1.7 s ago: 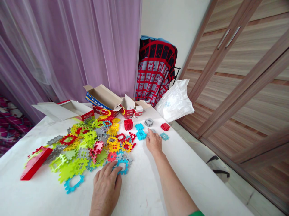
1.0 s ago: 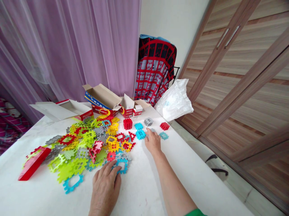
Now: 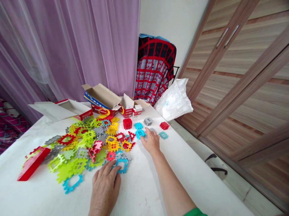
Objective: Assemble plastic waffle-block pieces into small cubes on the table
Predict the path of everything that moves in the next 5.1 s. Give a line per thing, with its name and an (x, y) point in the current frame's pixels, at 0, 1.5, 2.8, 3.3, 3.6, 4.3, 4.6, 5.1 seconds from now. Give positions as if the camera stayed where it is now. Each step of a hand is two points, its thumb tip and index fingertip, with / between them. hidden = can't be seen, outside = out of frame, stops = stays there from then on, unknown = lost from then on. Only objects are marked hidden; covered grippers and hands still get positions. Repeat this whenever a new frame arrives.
right hand: (143, 137)/(145, 128) (140, 137)/(145, 128) (153, 132)/(151, 127) (149, 134)/(148, 129) (148, 134)/(148, 129) (148, 134)/(147, 129) (150, 133)/(148, 128) (135, 141)/(131, 138)

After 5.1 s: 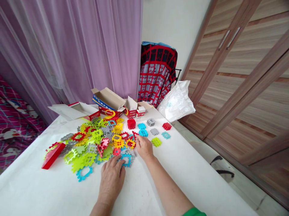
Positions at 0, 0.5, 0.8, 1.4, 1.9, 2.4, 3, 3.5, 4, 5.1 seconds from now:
bright blue square frame piece: (126, 160) (126, 160) (122, 160) (140, 152) (140, 152) (141, 151) (142, 150) (143, 134) stops
left hand: (121, 166)/(125, 162) (117, 165)/(120, 159) (106, 173)/(110, 165) (104, 178)/(109, 171) (105, 165)/(108, 160) (109, 165)/(111, 161) stops
right hand: (138, 140)/(135, 136) (135, 157)/(131, 153) (125, 169)/(123, 163) (148, 151)/(145, 150) (141, 157)/(143, 152) (141, 155)/(142, 150) (144, 155)/(147, 145) (145, 139)/(152, 131) (145, 135)/(152, 127) (145, 136)/(150, 128)

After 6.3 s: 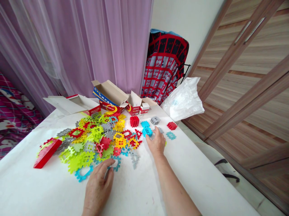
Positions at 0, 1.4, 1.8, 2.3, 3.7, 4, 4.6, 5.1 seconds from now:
left hand: (111, 168)/(114, 162) (111, 167)/(113, 162) (112, 167)/(113, 162) (112, 168)/(114, 162) (111, 168)/(113, 162) (112, 168)/(113, 162) (108, 168)/(114, 162) (116, 171)/(117, 168)
right hand: (149, 135)/(155, 127) (162, 145)/(166, 137) (162, 146)/(165, 138) (166, 145)/(171, 138) (166, 146)/(170, 139) (166, 146)/(170, 139) (161, 144)/(160, 138) (140, 151)/(135, 148)

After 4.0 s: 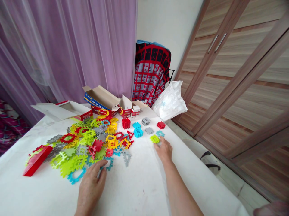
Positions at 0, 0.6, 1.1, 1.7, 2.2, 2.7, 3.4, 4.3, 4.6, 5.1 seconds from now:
translucent blue square frame piece: (108, 163) (108, 163) (108, 167) (114, 165) (115, 164) (117, 162) (116, 162) (135, 143) (162, 133) (161, 133)
left hand: (104, 168)/(106, 163) (101, 169)/(106, 163) (109, 171)/(109, 168) (109, 160)/(110, 161) (99, 158)/(100, 158) (98, 157)/(99, 158) (92, 157)/(94, 157) (94, 157)/(95, 157) (96, 156)/(96, 157) (98, 156)/(97, 157)
right hand: (156, 144)/(159, 137) (151, 143)/(150, 137) (131, 150)/(127, 148) (132, 149)/(128, 146) (116, 168)/(116, 160) (124, 161)/(116, 159) (116, 169)/(119, 156) (139, 148)/(145, 135) (164, 134)/(173, 129) (162, 135)/(168, 128)

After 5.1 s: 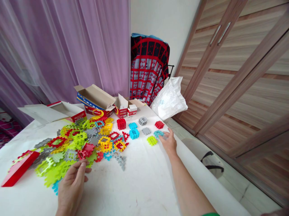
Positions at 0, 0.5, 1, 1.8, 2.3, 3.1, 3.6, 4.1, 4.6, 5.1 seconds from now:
left hand: (86, 163)/(87, 162) (86, 162)/(87, 163) (87, 162)/(87, 163) (87, 162)/(87, 163) (87, 162)/(87, 163) (87, 162)/(87, 162) (87, 162)/(87, 162) (87, 162)/(88, 162) (54, 180)/(71, 178) (40, 184)/(62, 180)
right hand: (160, 135)/(167, 129) (160, 137)/(165, 130) (160, 137)/(165, 130) (159, 138)/(164, 130) (160, 138)/(164, 130) (160, 138)/(164, 130) (164, 136)/(166, 130) (161, 141)/(160, 136) (128, 160)/(122, 157) (96, 162)/(90, 160)

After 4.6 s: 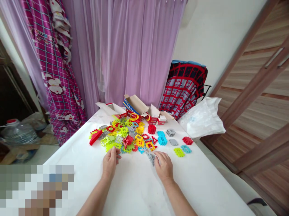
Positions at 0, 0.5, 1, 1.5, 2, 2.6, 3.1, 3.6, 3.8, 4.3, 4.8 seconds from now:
translucent green solid piece: (130, 148) (129, 149) (138, 158) (138, 159) (141, 153) (166, 150) (188, 151) (199, 153) (199, 153) (199, 154) (197, 152)
right hand: (158, 157)/(153, 153) (133, 150)/(130, 147) (145, 153)/(142, 151) (139, 164)/(140, 155) (143, 159)/(145, 149) (167, 154)/(172, 148) (188, 156)/(195, 152) (200, 158)/(205, 153) (200, 157)/(204, 152) (201, 157)/(204, 153) (186, 154)/(184, 150)

